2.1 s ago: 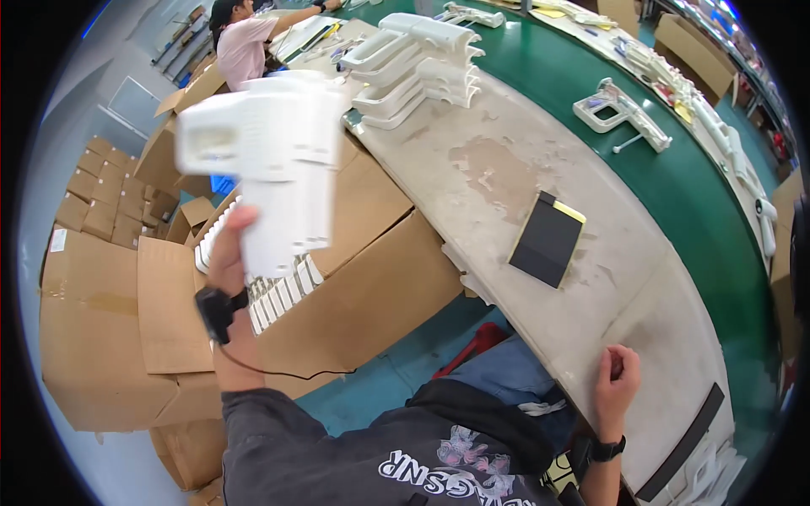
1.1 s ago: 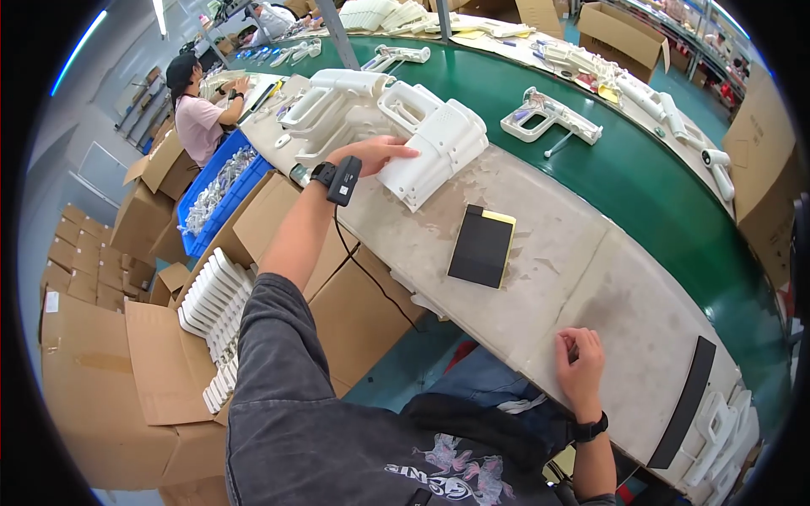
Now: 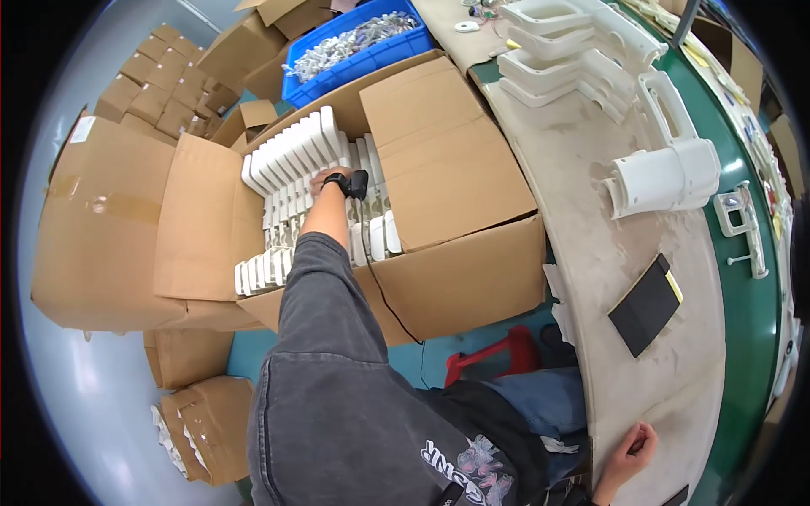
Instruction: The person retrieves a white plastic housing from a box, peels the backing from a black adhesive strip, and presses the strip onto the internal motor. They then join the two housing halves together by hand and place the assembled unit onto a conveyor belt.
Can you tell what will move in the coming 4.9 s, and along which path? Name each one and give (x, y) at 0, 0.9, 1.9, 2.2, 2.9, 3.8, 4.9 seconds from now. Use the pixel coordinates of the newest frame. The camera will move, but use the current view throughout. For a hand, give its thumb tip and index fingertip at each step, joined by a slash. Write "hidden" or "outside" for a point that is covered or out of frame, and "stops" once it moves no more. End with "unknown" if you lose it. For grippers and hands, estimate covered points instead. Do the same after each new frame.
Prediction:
stack of white housing shells: (323, 145) (312, 140) (361, 94) (512, 126) (574, 146) (588, 160) (588, 160)
black foam sheet with yellow backing: (645, 306) (645, 306) (645, 306) (645, 306) (645, 306) (645, 306) (629, 281)
left hand: (353, 159)/(322, 180) (337, 168)/(301, 174) (323, 125)/(352, 110) (475, 141)/(483, 134) (575, 145)/(576, 152) (604, 326)/(610, 312) (633, 286)/(618, 225)
right hand: (637, 428)/(638, 426) (640, 427)/(643, 425) (635, 424)/(636, 424) (633, 424)/(634, 425) (628, 424)/(631, 425) (720, 360)/(724, 356) (677, 418)/(691, 418)

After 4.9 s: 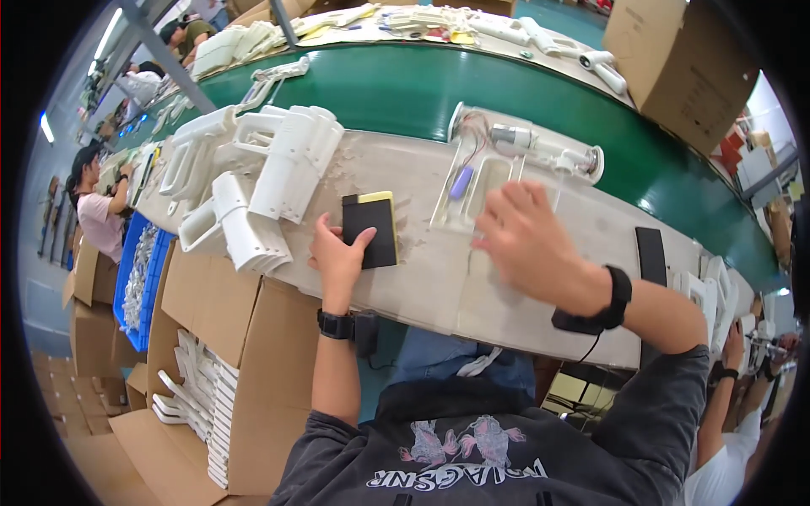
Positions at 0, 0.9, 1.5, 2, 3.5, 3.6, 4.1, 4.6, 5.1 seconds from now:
black foam sheet with yellow backing: (370, 229) (469, 309) (463, 365) (456, 331) (397, 242) (400, 240) (396, 234) stops
small black foam pad: hidden (480, 273) (510, 218) (503, 223) stops
left hand: (371, 229)/(323, 215) (468, 324)/(463, 285) (457, 379)/(460, 337) (451, 337)/(442, 295) (394, 234)/(367, 211) (392, 234)/(364, 212) (197, 324)/(195, 318) (207, 359)/(199, 374) (224, 360)/(219, 361)
right hand: (483, 241)/(489, 225) (488, 289)/(481, 260) (515, 226)/(509, 209) (510, 229)/(504, 209) (488, 273)/(458, 271) (482, 272)/(453, 270) (503, 262)/(477, 260) (575, 254)/(566, 249) (598, 276)/(599, 268)

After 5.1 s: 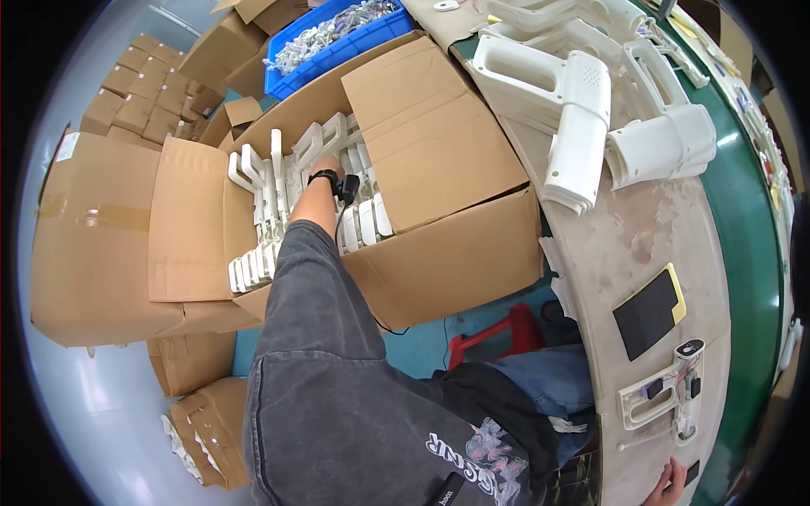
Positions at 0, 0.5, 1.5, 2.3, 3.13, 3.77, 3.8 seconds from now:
white housing half with motor: (675, 390) (675, 390) (675, 390) (675, 390) (672, 446) outside outside
white housing cover: (316, 145) (276, 104) (682, 391) (678, 382) (678, 441) outside outside
left hand: (340, 169)/(334, 165) (258, 139)/(278, 136) (672, 339)/(681, 323) (677, 369)/(702, 350) (674, 411)/(713, 382) (681, 378)/(694, 373) (680, 377)/(694, 371)
right hand: (669, 465)/(672, 460) (685, 452)/(690, 443) (669, 452)/(708, 438) (665, 427)/(695, 410) (657, 487)/(681, 461) outside outside

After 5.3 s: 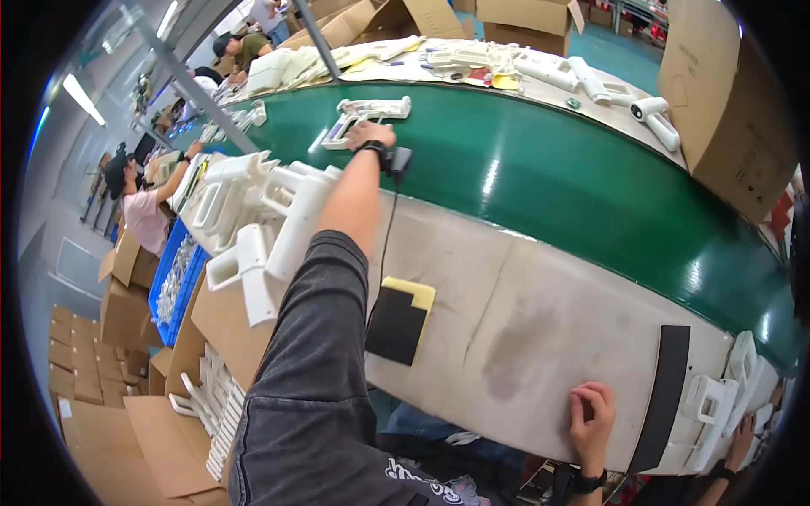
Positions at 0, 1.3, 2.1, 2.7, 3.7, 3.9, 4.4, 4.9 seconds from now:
black foam sheet with yellow backing: (399, 321) (399, 321) (399, 321) (399, 330) (431, 416) (425, 415) (388, 342) (424, 340)
white housing half with motor: (364, 116) (502, 253) (499, 338) (499, 338) (499, 338) (499, 338) (499, 338) (514, 332)
small black foam pad: hidden hidden hidden hidden (459, 396) (514, 340) (554, 329) (589, 398)
left hand: (389, 127)/(359, 123) (441, 272)/(449, 257) (424, 375)/(417, 340) (401, 341)/(381, 309) (423, 427)/(428, 405) (415, 417)/(421, 389) (386, 327)/(372, 301) (505, 324)/(521, 309)
right hand: (578, 397)/(580, 393) (574, 391)/(576, 386) (579, 395)/(584, 378) (531, 381)/(543, 350) (468, 404)/(467, 386) (524, 348)/(526, 332) (559, 340)/(563, 323) (582, 400)/(589, 388)

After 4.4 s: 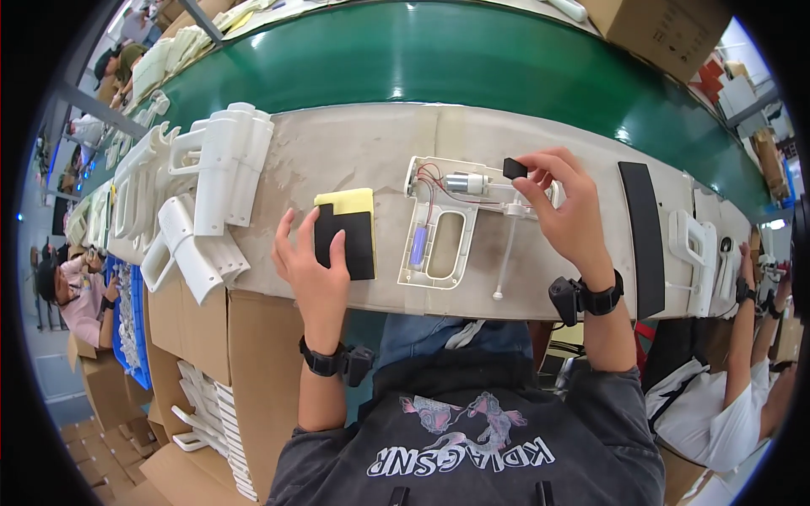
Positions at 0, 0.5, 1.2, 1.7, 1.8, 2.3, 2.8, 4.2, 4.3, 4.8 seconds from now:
black foam sheet with yellow backing: (346, 234) (382, 201) (382, 201) (382, 201) (382, 201) (382, 201) (382, 201) (338, 234) (340, 242) (401, 332)
small black foam pad: (515, 168) (575, 247) (558, 246) (553, 245) (553, 245) (553, 247) (532, 215) (469, 186) stops
left hand: (340, 233)/(317, 208) (463, 192)/(473, 172) (453, 187)/(472, 176) (465, 193)/(469, 177) (465, 193)/(471, 177) (465, 199)/(474, 178) (385, 253)/(385, 232) (351, 248)/(332, 230) (354, 255)/(335, 233) (404, 353)/(400, 308)
right hand: (524, 182)/(523, 163) (570, 254)/(572, 241) (556, 257)/(557, 242) (552, 257)/(553, 242) (552, 257)/(553, 242) (552, 258)/(553, 244) (538, 229)/(542, 209) (494, 220)/(480, 202) (484, 233)/(469, 218) (428, 327)/(406, 303)

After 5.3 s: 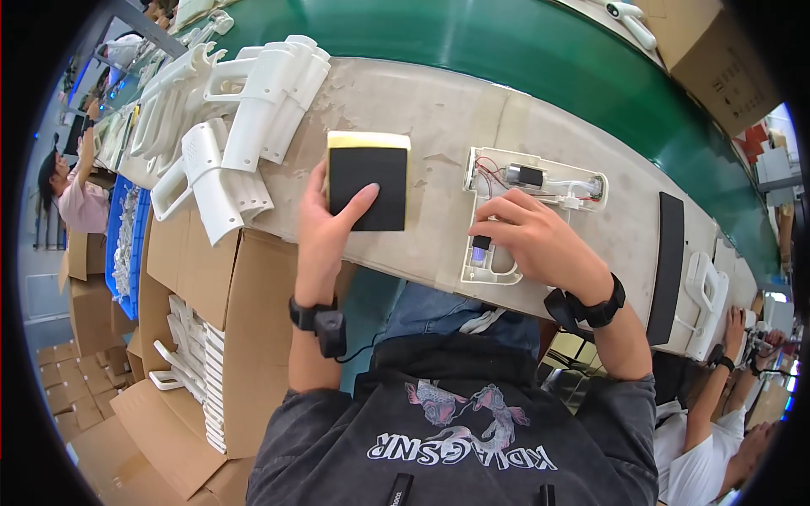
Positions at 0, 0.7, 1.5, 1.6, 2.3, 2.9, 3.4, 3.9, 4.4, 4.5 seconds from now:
black foam sheet with yellow backing: (368, 181) (406, 137) stops
white housing cover: hidden (202, 178) (207, 176) (204, 178) (458, 134) (521, 180) (521, 185) stops
left hand: (375, 186)/(346, 154) (392, 154)/(357, 117) (218, 234)/(232, 230) (216, 232)/(232, 227) (463, 280)/(427, 251) (468, 182)/(464, 114) (487, 185)/(488, 136) (490, 193)/(489, 145) stops
right hand: (504, 244)/(479, 234) (547, 234)/(517, 222) (602, 250)/(598, 242) (601, 251)/(597, 242) (475, 282)/(503, 201) (588, 216)/(598, 148) (581, 210)/(571, 157) (582, 213)/(569, 159) stops

